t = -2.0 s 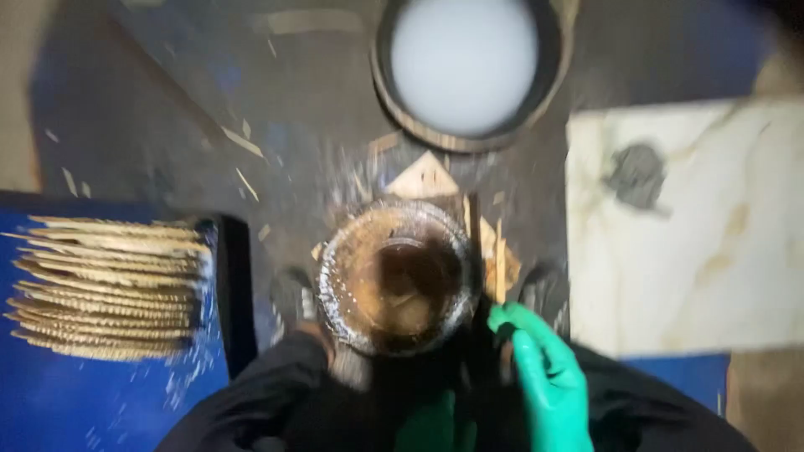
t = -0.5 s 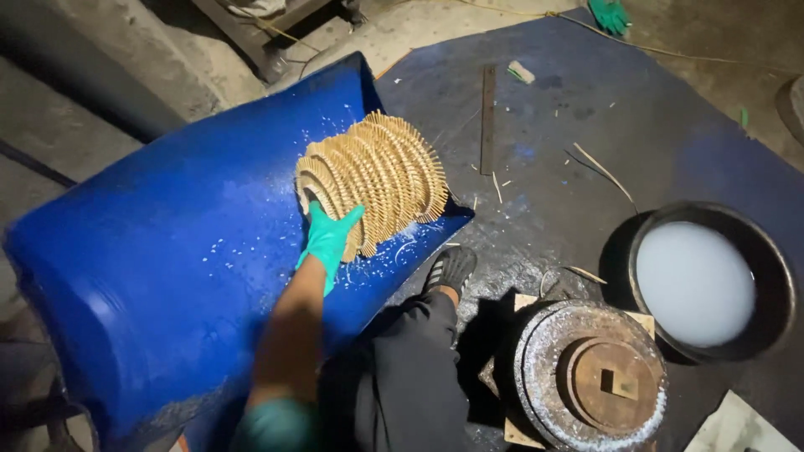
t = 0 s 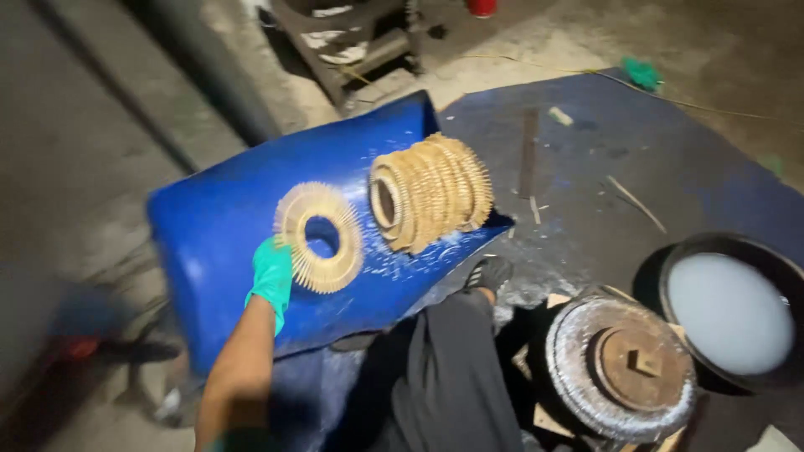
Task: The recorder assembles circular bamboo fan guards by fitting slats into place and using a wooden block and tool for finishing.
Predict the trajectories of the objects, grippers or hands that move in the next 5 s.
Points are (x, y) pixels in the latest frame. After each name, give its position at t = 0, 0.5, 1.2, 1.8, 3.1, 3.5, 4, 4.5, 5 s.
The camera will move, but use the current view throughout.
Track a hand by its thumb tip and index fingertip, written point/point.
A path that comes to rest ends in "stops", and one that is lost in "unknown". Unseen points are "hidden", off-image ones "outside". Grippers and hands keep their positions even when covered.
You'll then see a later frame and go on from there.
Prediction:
spoked bamboo ring: (319, 237) (489, 236) (680, 417) (699, 423) (731, 415) (718, 402) (742, 433) (721, 404) (760, 434)
left hand: (287, 243)/(288, 243) (407, 239)/(415, 222) (629, 389)/(637, 370) (643, 407)/(652, 381) (668, 438)/(680, 406) (649, 403)/(653, 375) (662, 431)/(670, 398) (645, 405)/(650, 380) (670, 442)/(676, 408)

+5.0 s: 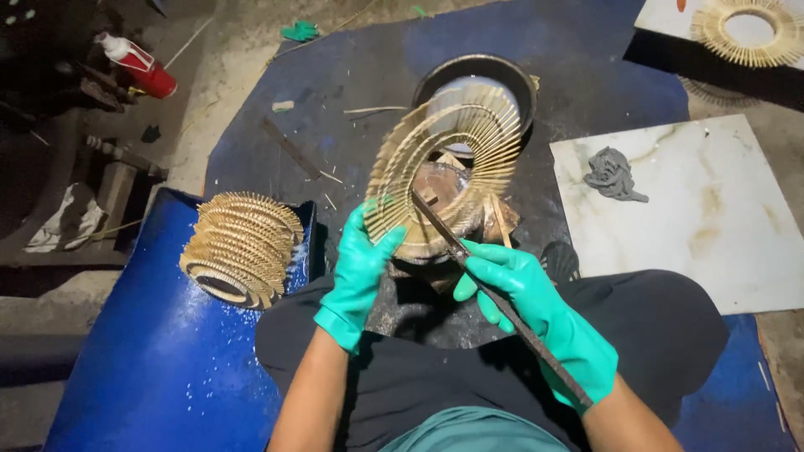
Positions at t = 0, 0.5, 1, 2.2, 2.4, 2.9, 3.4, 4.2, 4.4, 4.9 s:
spoked bamboo ring: (442, 173) (426, 179) (446, 187) (432, 196) (429, 187) (436, 186) (434, 189) (424, 180) (426, 180) (417, 181)
long dark metal bar tool: (500, 299) (518, 327) (502, 305) (497, 305) (510, 328) (514, 332) (510, 329) (499, 310) (501, 310) (511, 324)
left hand: (394, 228)/(383, 208) (381, 226)/(371, 210) (385, 225)/(376, 207) (388, 234)/(378, 215) (382, 230)/(374, 215) (384, 232)/(374, 218) (382, 228)/(374, 214) (378, 224)/(372, 212) (378, 226)/(372, 212) (382, 231)/(370, 214)
right hand: (472, 265)/(455, 250) (464, 265)/(450, 247) (468, 270)/(456, 253) (467, 267)/(452, 251) (471, 253)/(462, 263) (469, 261)/(460, 275) (466, 268)/(455, 251) (464, 263)/(451, 251) (465, 265)/(452, 255) (464, 255)/(454, 238)

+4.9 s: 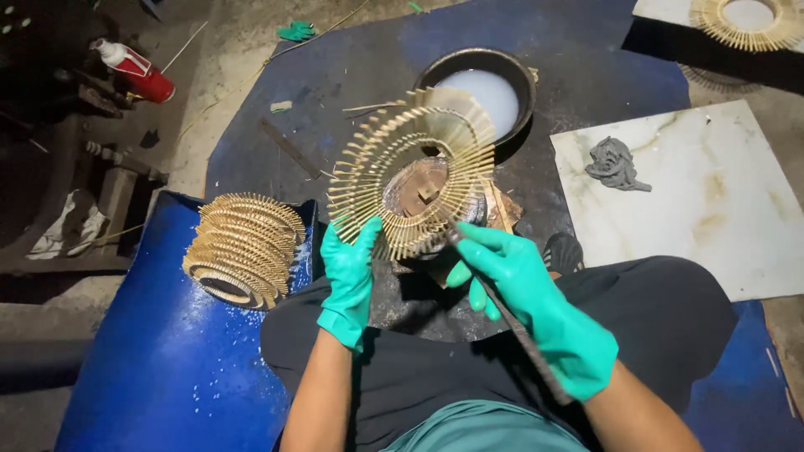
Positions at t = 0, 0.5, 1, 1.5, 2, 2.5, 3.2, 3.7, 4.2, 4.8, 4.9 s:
spoked bamboo ring: (412, 175) (433, 173) (419, 172) (416, 173) (422, 172) (415, 185) (423, 188) (375, 194) (407, 218) stops
long dark metal bar tool: (509, 316) (490, 301) (514, 327) (490, 294) (496, 311) (509, 313) (529, 320) (495, 237) (468, 265) stops
left hand: (378, 226)/(366, 208) (381, 224)/(371, 207) (378, 225)/(369, 210) (385, 233)/(370, 212) (375, 225)/(366, 210) (377, 228)/(364, 212) (375, 231)/(365, 214) (326, 237)/(326, 217) (382, 276)/(385, 252) (376, 247)/(369, 237) (369, 238)/(361, 227)
right hand: (460, 248)/(450, 231) (458, 259)/(445, 254) (459, 260)/(446, 249) (461, 254)/(443, 241) (456, 263)/(443, 254) (463, 250)/(451, 235) (469, 271)/(457, 260) (491, 230)/(499, 224) (476, 211)/(486, 213) (468, 212)/(473, 215) (469, 214)/(472, 220)

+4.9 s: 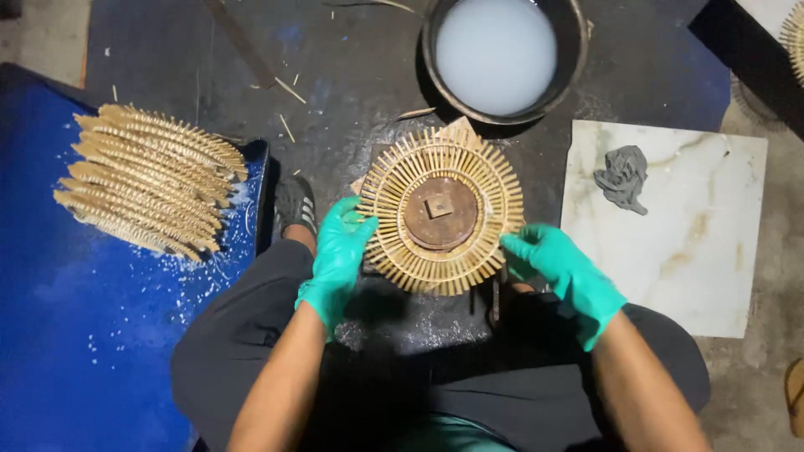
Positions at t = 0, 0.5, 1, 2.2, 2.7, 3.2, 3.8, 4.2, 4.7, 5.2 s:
spoked bamboo ring: (441, 212) (445, 226) (448, 224) (447, 227) (443, 220) (441, 217) (441, 224) (446, 231) (444, 231) (455, 229)
left hand: (378, 225)/(367, 202) (412, 208)/(397, 209) (435, 189)/(422, 190) (422, 190)/(403, 192) (372, 221)/(361, 213) (374, 227)/(368, 220) (422, 196)/(405, 198) (433, 193)/(417, 195) (434, 196)/(420, 197) (412, 205)/(418, 201)
right hand: (517, 228)/(513, 229) (446, 190)/(459, 188) (456, 193)/(475, 207) (476, 201)/(490, 215) (502, 203)/(511, 210) (496, 201)/(508, 218) (457, 192)/(470, 195) (452, 196)/(472, 205) (457, 190)/(477, 199) (484, 213)/(498, 231)

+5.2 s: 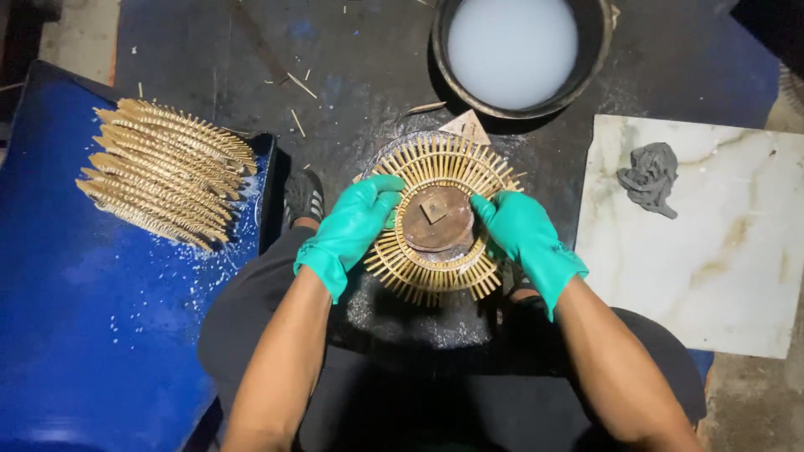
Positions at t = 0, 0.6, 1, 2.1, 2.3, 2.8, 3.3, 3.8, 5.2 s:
spoked bamboo ring: (440, 220) (438, 211) (435, 213) (436, 205) (433, 198) (429, 206) (428, 205) (433, 215) (424, 220)
left hand: (395, 194)/(404, 189) (361, 200)/(363, 188) (355, 211)/(354, 207) (361, 211)/(346, 190) (372, 213)/(363, 196) (436, 226)/(433, 168) (441, 247)/(449, 167) (435, 264)/(452, 192) (353, 201)/(355, 199)
right hand: (473, 202)/(488, 221) (505, 184)/(509, 206) (504, 202)/(502, 205) (516, 193)/(511, 195) (504, 188)/(501, 190) (485, 202)/(489, 203) (484, 202)/(495, 203) (488, 219)/(495, 225) (501, 210)/(494, 210)

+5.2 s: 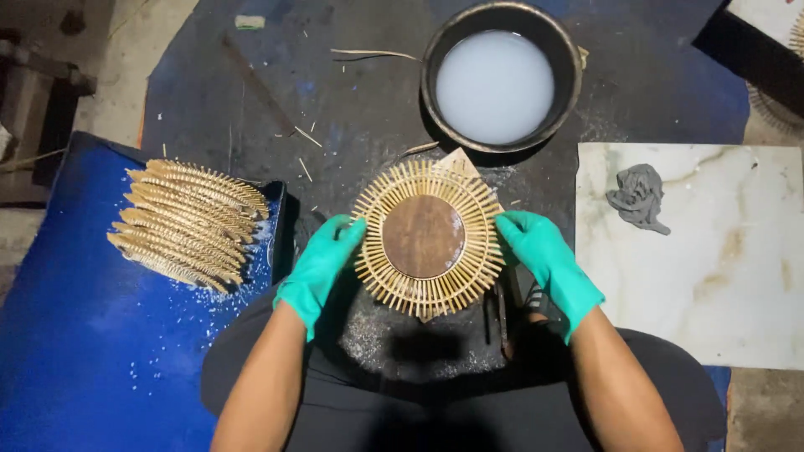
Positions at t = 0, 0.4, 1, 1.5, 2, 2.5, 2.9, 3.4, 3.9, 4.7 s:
spoked bamboo ring: (427, 239) (427, 237) (430, 233) (431, 230) (425, 232) (421, 218) (426, 230) (425, 227) (427, 231) (423, 233)
long dark metal bar tool: (502, 314) (502, 314) (499, 294) (552, 307) (606, 336) (529, 345) (543, 362) (566, 359) (559, 329) (537, 350)
round wooden disc with square block: (423, 236) (427, 235) (430, 231) (429, 226) (427, 227) (429, 218) (431, 228) (427, 226) (425, 229) (423, 233)
left hand: (359, 225)/(361, 224) (432, 256)/(395, 212) (434, 255)/(393, 208) (433, 250)/(395, 203) (433, 253)/(409, 197) (430, 253)/(413, 199) (428, 253)/(415, 197) (428, 258)/(427, 207) (437, 249)/(415, 195) (429, 258)/(427, 201)
right hand: (500, 224)/(494, 225) (496, 263)/(523, 253) (504, 305)/(506, 304) (539, 304)/(534, 307) (525, 308)/(514, 289) (484, 316)/(472, 296) (490, 311)/(481, 292) (502, 310)/(494, 292) (562, 299)/(569, 271) (525, 306)/(517, 286)

